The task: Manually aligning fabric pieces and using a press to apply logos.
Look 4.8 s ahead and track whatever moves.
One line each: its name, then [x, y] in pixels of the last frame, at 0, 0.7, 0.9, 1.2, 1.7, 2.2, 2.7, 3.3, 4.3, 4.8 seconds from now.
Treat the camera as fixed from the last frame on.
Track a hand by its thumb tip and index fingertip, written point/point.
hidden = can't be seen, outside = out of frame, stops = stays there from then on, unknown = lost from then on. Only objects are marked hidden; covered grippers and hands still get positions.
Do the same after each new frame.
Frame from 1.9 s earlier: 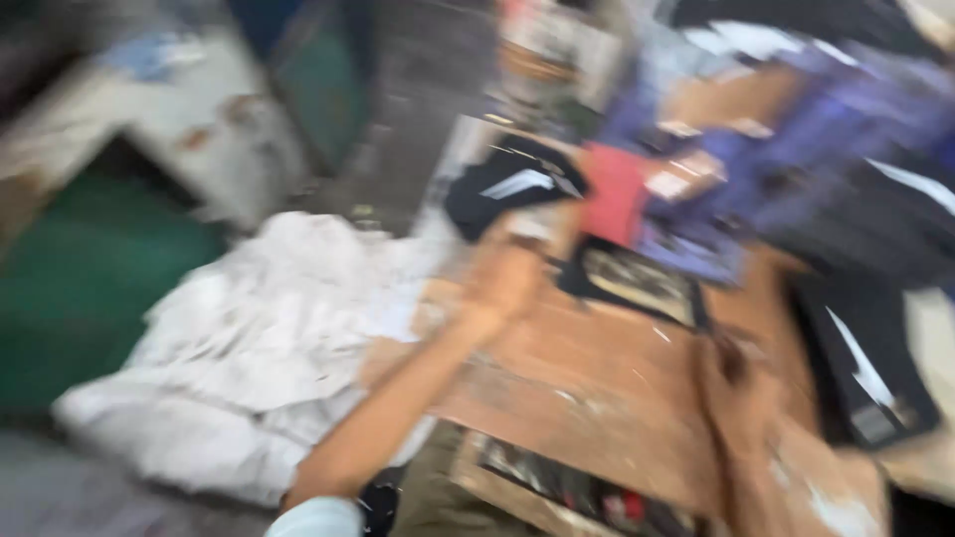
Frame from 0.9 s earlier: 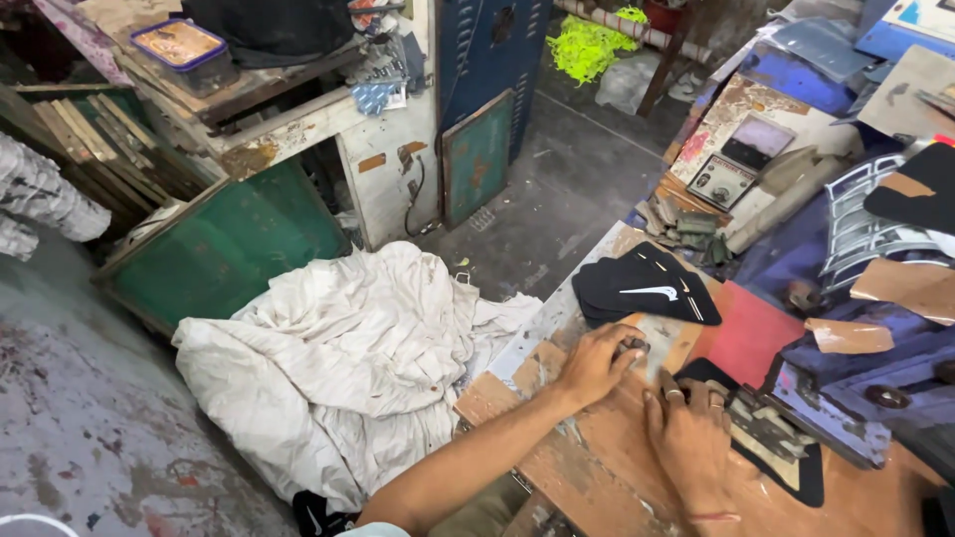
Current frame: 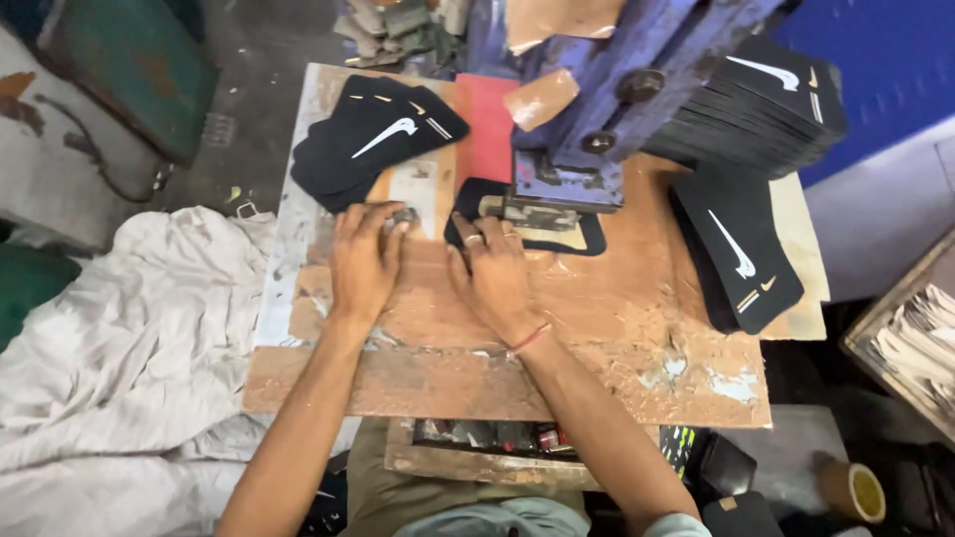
small dark rectangular block: [403, 216] [412, 214] [416, 219] [418, 223] [416, 326] [418, 312] [422, 338] stops
roll of brown packing tape: hidden hidden hidden hidden hidden outside [571, 116] [451, 321] [743, 213] [929, 145]
left hand: [402, 227]/[401, 208] [409, 228]/[410, 210] [411, 229]/[413, 210] [416, 231]/[417, 213] [412, 346]/[420, 305] [412, 320]/[403, 275] [500, 274]/[408, 81] [390, 336]/[381, 321] unknown
right hand: [451, 252]/[457, 218] [428, 261]/[434, 225] [440, 274]/[434, 245] [455, 268]/[446, 247] [466, 266]/[457, 249] outside [592, 218]/[611, 170] [474, 378]/[482, 344] unknown

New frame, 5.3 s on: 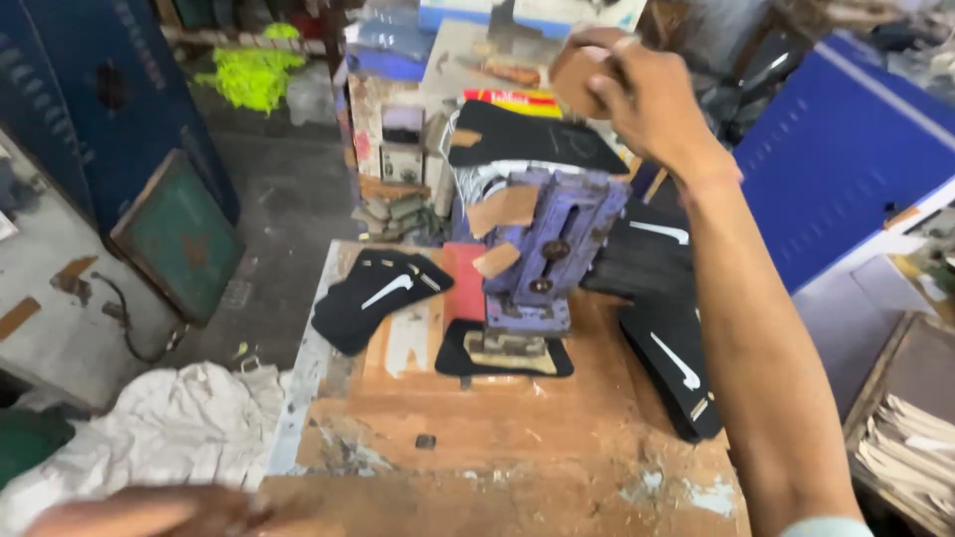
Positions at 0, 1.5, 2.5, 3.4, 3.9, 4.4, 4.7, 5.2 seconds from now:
small dark rectangular block: [425, 442] [425, 442] [425, 442] [448, 435] [436, 387] [443, 349] [443, 351] [437, 346]
right hand: [596, 80]/[595, 40] [420, 392]/[442, 349] [458, 447]/[455, 437] [478, 443]/[476, 434] [466, 392]/[469, 358] [452, 393]/[457, 362] [451, 395]/[454, 359] [439, 381]/[441, 351]

